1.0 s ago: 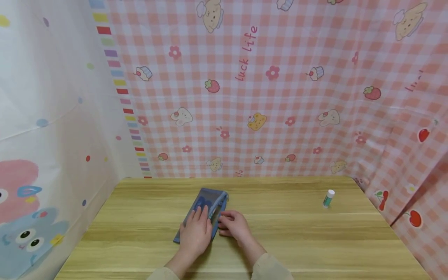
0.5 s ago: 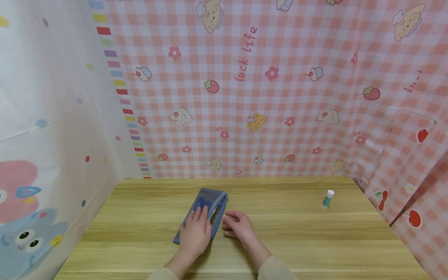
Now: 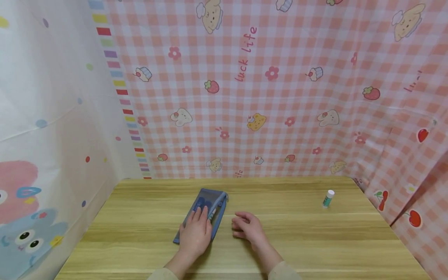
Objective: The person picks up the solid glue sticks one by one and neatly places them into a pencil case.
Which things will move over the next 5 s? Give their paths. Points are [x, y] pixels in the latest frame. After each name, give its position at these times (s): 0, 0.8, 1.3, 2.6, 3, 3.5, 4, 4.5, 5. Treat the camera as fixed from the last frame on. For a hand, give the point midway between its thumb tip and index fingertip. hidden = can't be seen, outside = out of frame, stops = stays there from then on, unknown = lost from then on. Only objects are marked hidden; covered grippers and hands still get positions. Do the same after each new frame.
right hand: [234, 213] [255, 210] [272, 207] [312, 208] [322, 204] [331, 197] [327, 193] [324, 192] [323, 194]

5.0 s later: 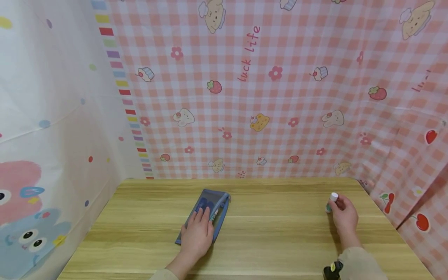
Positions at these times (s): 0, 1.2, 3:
green glue stick with white cap: [332, 202] [315, 204] hidden
right hand: [327, 196] [311, 197] unknown

